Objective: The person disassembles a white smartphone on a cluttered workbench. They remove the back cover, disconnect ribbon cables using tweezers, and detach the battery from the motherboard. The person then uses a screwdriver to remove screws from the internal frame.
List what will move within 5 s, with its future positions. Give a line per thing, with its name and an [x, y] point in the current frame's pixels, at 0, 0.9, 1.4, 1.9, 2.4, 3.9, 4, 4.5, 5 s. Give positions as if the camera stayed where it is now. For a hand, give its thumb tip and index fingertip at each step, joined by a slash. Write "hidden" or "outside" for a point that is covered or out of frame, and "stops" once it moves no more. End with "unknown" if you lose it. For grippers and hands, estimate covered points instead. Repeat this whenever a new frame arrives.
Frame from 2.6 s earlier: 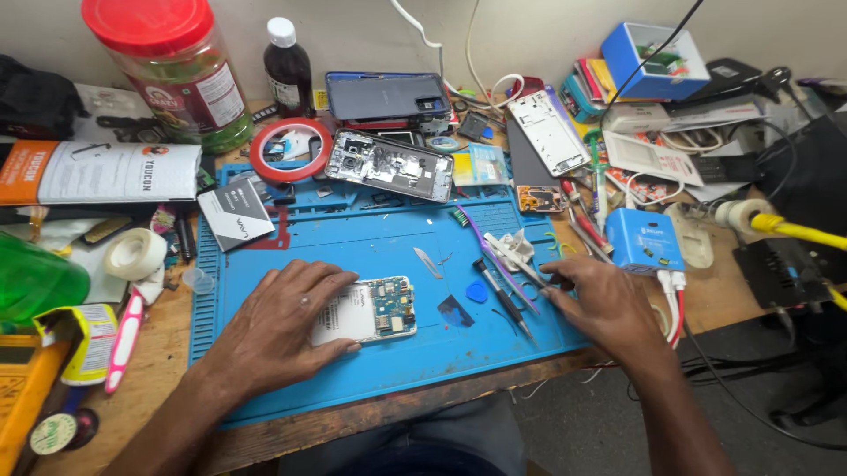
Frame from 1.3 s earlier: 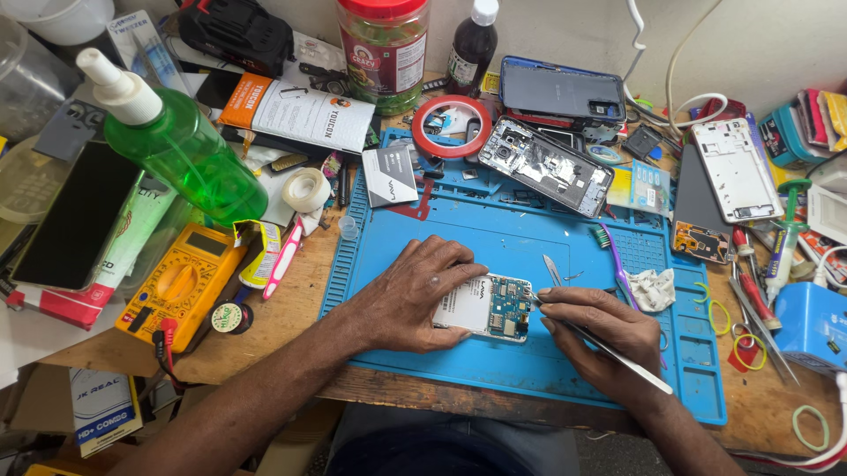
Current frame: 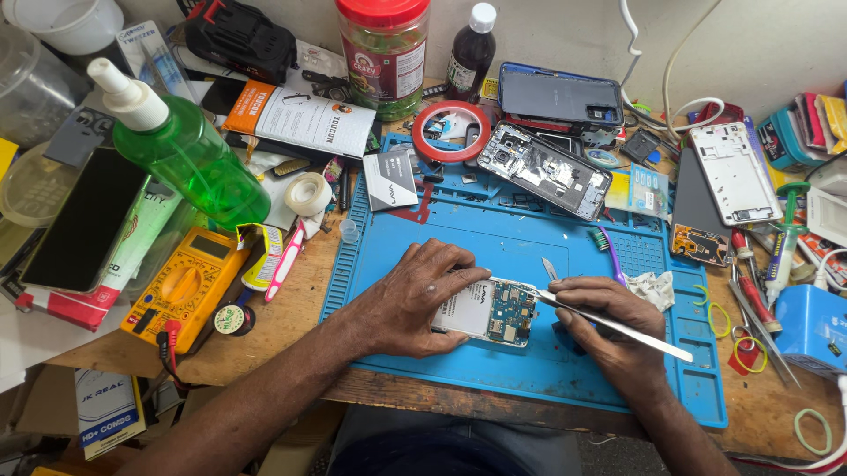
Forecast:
white smartphone body: [482, 309] [486, 320] [485, 322] [483, 323] [478, 317] [482, 324] [482, 326] [485, 331] [483, 320]
silver tweezers: [614, 327] [610, 316] [615, 324] [605, 309] [606, 343] [614, 334] [614, 334] [604, 319] [587, 302]
blue-green phone motherboard: [512, 315] [517, 326] [515, 328] [513, 329] [508, 324] [510, 330] [510, 333] [513, 337] [513, 326]
right hand: [561, 316]/[560, 299] [569, 316]/[566, 301] [567, 323]/[565, 305] [565, 311]/[557, 295] [552, 329]/[551, 313] [560, 332]/[558, 315] [558, 331]/[557, 315] [563, 315]/[557, 302] [545, 309]/[541, 284]

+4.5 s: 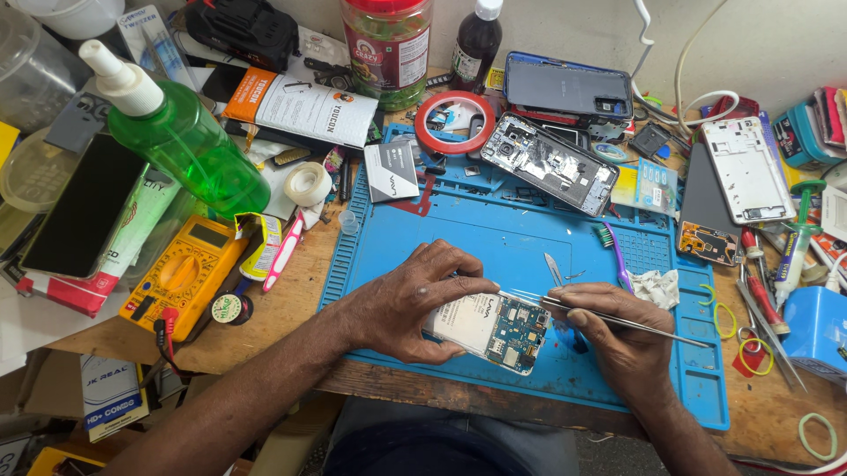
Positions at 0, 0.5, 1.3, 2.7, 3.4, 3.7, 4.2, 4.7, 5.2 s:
white smartphone body: [488, 328] [487, 316] [483, 317] [481, 312] [483, 313] [484, 315] [484, 308] stops
silver tweezers: [611, 319] [595, 302] [641, 310] [570, 444] [569, 435] [560, 440] [579, 434] [545, 427] [540, 425]
blue-green phone motherboard: [517, 335] [518, 323] [515, 321] [513, 314] [516, 314] [516, 316] [516, 309] stops
left hand: [453, 350]/[494, 290] [458, 344]/[494, 280] [461, 347]/[489, 282] [465, 344]/[482, 280] stops
right hand: [570, 313]/[564, 300] [551, 307]/[548, 282] [669, 323]/[618, 254] [547, 409]/[543, 396] [541, 408]/[540, 398] [536, 405]/[529, 400] [551, 414]/[554, 400] [518, 398]/[520, 377] [515, 397]/[513, 376]

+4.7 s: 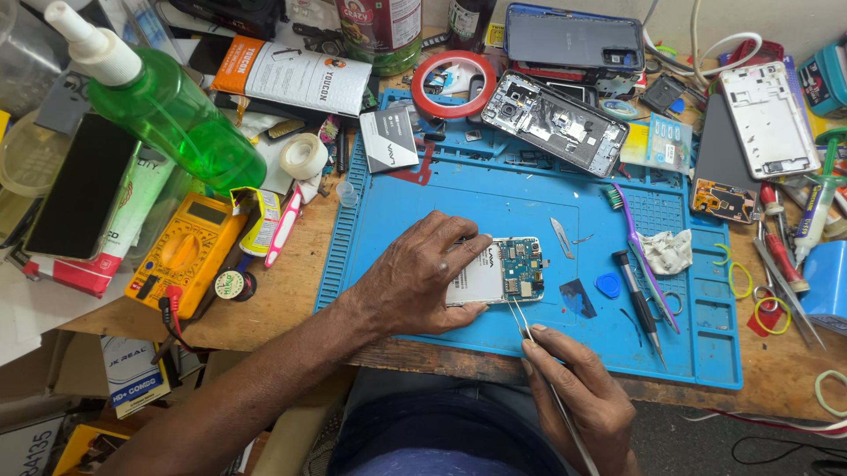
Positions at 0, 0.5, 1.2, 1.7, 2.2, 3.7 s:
white smartphone body: [488, 271] [487, 271] [492, 276] [489, 280] [492, 282] [461, 297]
silver tweezers: [553, 390] [547, 388] [537, 372] [614, 368] [593, 340] [498, 262]
blue-green phone motherboard: [520, 268] [519, 268] [524, 267] [521, 275] [523, 277] [441, 256]
left hand: [476, 309]/[486, 241] [477, 309]/[483, 243] [482, 315]/[492, 248] [502, 320]/[496, 243] [507, 326]/[503, 237] [456, 266]/[457, 228]
right hand: [525, 362]/[527, 342] [522, 362]/[520, 340] [531, 351]/[516, 338] [581, 336]/[584, 313] [559, 326]/[566, 294] [487, 270]/[485, 262]

